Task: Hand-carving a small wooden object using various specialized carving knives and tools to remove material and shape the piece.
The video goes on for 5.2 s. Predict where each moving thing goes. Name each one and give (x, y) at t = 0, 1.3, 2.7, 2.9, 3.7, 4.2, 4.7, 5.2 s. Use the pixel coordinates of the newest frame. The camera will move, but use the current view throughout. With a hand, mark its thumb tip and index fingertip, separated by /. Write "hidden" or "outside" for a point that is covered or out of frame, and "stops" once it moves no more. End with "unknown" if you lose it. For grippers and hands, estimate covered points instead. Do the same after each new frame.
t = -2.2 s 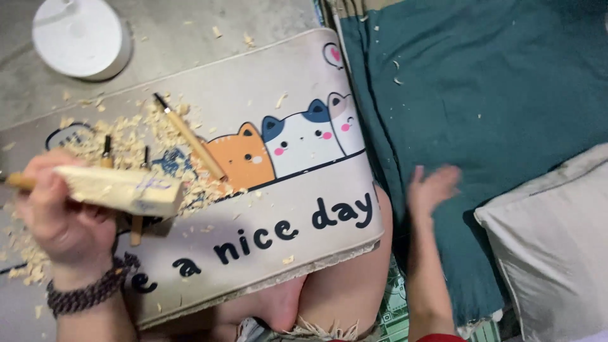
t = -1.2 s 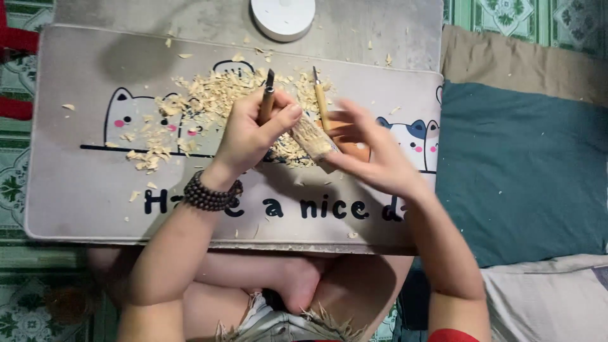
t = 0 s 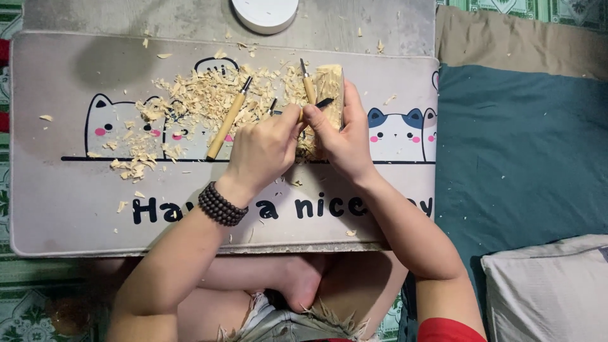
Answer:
left hand: (300, 122)/(296, 122) (290, 119)/(296, 118) (283, 117)/(293, 115) (289, 114)/(293, 111) (298, 120)/(298, 122) (289, 116)/(294, 115) (289, 116)/(288, 111) (292, 112)/(291, 106)
right hand: (310, 106)/(322, 77) (301, 104)/(312, 87) (301, 100)/(308, 87) (300, 96)/(308, 89) (303, 103)/(312, 89) (300, 100)/(308, 91) (298, 97)/(307, 92) (306, 96)/(311, 86)

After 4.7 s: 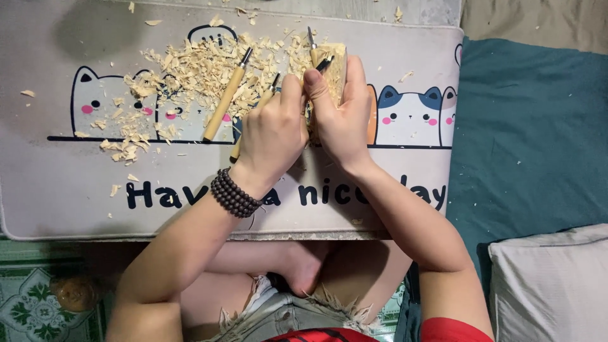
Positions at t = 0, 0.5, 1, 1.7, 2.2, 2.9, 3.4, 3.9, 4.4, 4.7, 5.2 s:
pale wooden block: (332, 81) (336, 79) (333, 83) (341, 84) (338, 82) (343, 81) (341, 83) (334, 83) (338, 77) (338, 83) (314, 103)
wooden-handled carving knife: (304, 84) (307, 82) (301, 82) (305, 86) (305, 74) (304, 88) (304, 84) (304, 85) (309, 76) (290, 80) (296, 93)
left hand: (295, 95)/(294, 89) (299, 91)/(298, 84) (294, 88)/(290, 84) (293, 94)/(294, 87) (297, 81)/(294, 80) (295, 96)/(292, 88) (297, 93)/(295, 87) (291, 91)/(293, 90) (301, 85)/(297, 82) (296, 84)/(297, 96) (299, 87)/(298, 67)
right hand: (307, 74)/(317, 68) (316, 73)/(322, 61) (316, 87)/(318, 58) (312, 81)/(323, 66) (314, 69)/(317, 83) (313, 79)/(324, 66) (312, 75)/(322, 76) (310, 74)/(320, 78) (317, 67)/(323, 70) (317, 82)/(326, 68) (299, 112)/(317, 65)

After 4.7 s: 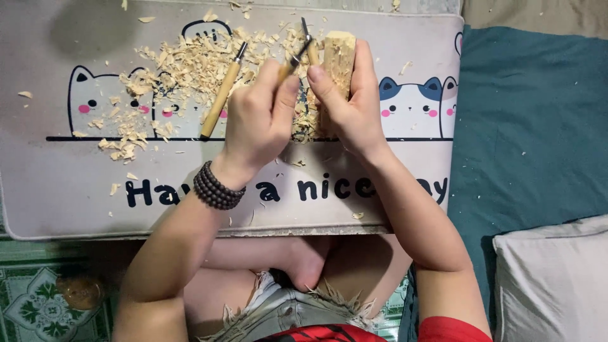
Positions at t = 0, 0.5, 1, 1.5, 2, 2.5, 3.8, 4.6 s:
pale wooden block: (337, 74) (313, 95) (301, 89) (322, 81) (332, 66) (345, 53) (341, 57) (350, 55)
wooden-handled carving knife: (287, 72) (294, 85) (250, 52) (264, 61) (292, 69) (309, 77) (306, 79) (304, 83)
left hand: (294, 76)/(295, 88) (297, 78)/(295, 58) (277, 62)/(281, 56) (269, 72)/(265, 53) (289, 75)/(295, 81) (302, 83)/(302, 84) (299, 86)/(296, 92) (297, 89)/(292, 101)
right hand: (315, 73)/(325, 58) (298, 105)/(315, 55) (294, 103)/(289, 67) (311, 86)/(310, 48) (312, 88)/(314, 52) (326, 83)/(338, 28) (316, 70)/(328, 40) (314, 73)/(333, 40)

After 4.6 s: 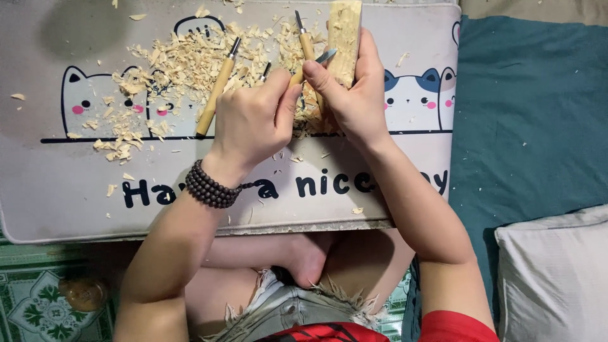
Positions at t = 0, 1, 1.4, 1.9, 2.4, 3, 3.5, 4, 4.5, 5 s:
pale wooden block: (343, 48) (341, 50) (342, 50) (342, 50) (340, 48) (339, 57) (336, 60) (337, 59) (333, 58) (336, 53)
left hand: (291, 84)/(286, 96) (292, 84)/(290, 89) (290, 80)/(286, 86) (293, 73)/(288, 73) (288, 74)/(284, 78) (291, 87)/(292, 79) (284, 86)/(286, 76) (291, 81)/(290, 86) (288, 83)/(283, 84) (294, 75)/(290, 76)
right hand: (307, 67)/(325, 33) (310, 60)/(325, 49) (309, 58)/(324, 48) (311, 48)/(322, 53) (310, 64)/(322, 31) (301, 74)/(318, 43) (300, 66)/(316, 52) (297, 69)/(319, 50) (302, 57)/(314, 53) (305, 49)/(315, 46)

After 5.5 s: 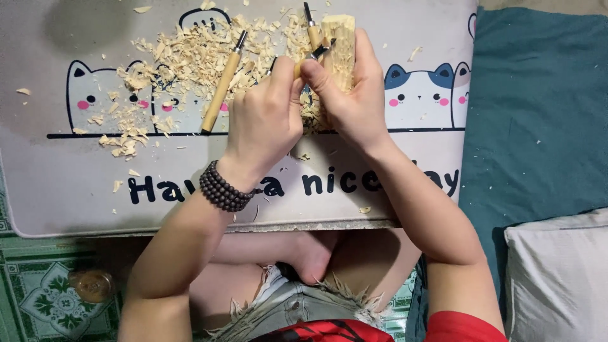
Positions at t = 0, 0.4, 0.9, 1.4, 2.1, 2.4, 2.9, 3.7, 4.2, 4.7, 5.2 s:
pale wooden block: (339, 57) (336, 54) (345, 54) (347, 51) (344, 53) (344, 51) (341, 52) (346, 47) (338, 49) (336, 48) (343, 49)
wooden-handled carving knife: (299, 67) (302, 54) (299, 75) (302, 80) (299, 81) (301, 78) (300, 68) (300, 79) (298, 76) (295, 69) (297, 81)
left hand: (294, 78)/(291, 76) (295, 72)/(291, 61) (298, 86)/(297, 85) (297, 92)/(290, 101) (293, 89)/(289, 93) (296, 88)/(290, 88) (299, 78)/(294, 81) (297, 89)/(290, 92) (292, 86)/(286, 86) (291, 80)/(286, 76) (294, 88)/(285, 91)
right hand: (304, 64)/(320, 47) (305, 51)/(316, 52) (311, 68)/(326, 32) (308, 71)/(334, 23) (307, 70)/(329, 32) (308, 61)/(327, 38) (307, 55)/(326, 50) (306, 77)/(334, 22) (305, 67)/(325, 35) (302, 59)/(321, 42) (304, 75)/(330, 38)

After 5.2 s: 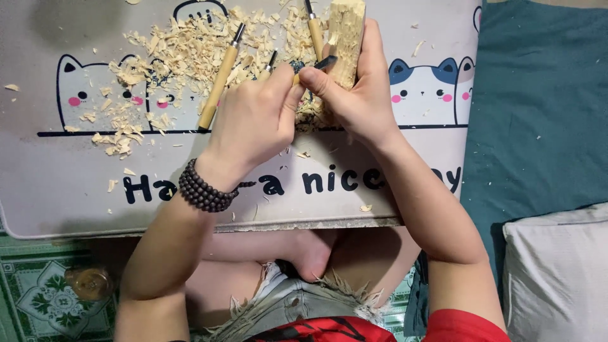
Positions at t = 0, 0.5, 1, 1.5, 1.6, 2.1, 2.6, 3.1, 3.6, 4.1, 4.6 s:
pale wooden block: (346, 46) (342, 47) (341, 48) (340, 44) (341, 43) (337, 43) (310, 53) (305, 61) (317, 48) (337, 43) (340, 46)
wooden-handled carving knife: (298, 78) (298, 74) (298, 65) (299, 69) (300, 66) (306, 69) (254, 51) (255, 58) (256, 56) (291, 59) (290, 62)
left hand: (295, 85)/(287, 88) (291, 83)/(287, 85) (296, 76)/(289, 73) (294, 75)/(287, 79) (295, 76)/(289, 74) (301, 77)/(301, 109) (289, 53)/(292, 35) (279, 51)/(286, 55) (284, 52)/(281, 29) (295, 64)/(291, 67) (294, 70)/(288, 78)
right hand: (306, 72)/(332, 33) (305, 63)/(327, 34) (307, 53)/(326, 39) (305, 62)/(322, 31) (308, 55)/(322, 43) (310, 66)/(324, 17) (297, 85)/(313, 8) (300, 90)/(305, 25) (312, 77)/(327, 15) (333, 58)/(326, 23) (322, 71)/(326, 22)

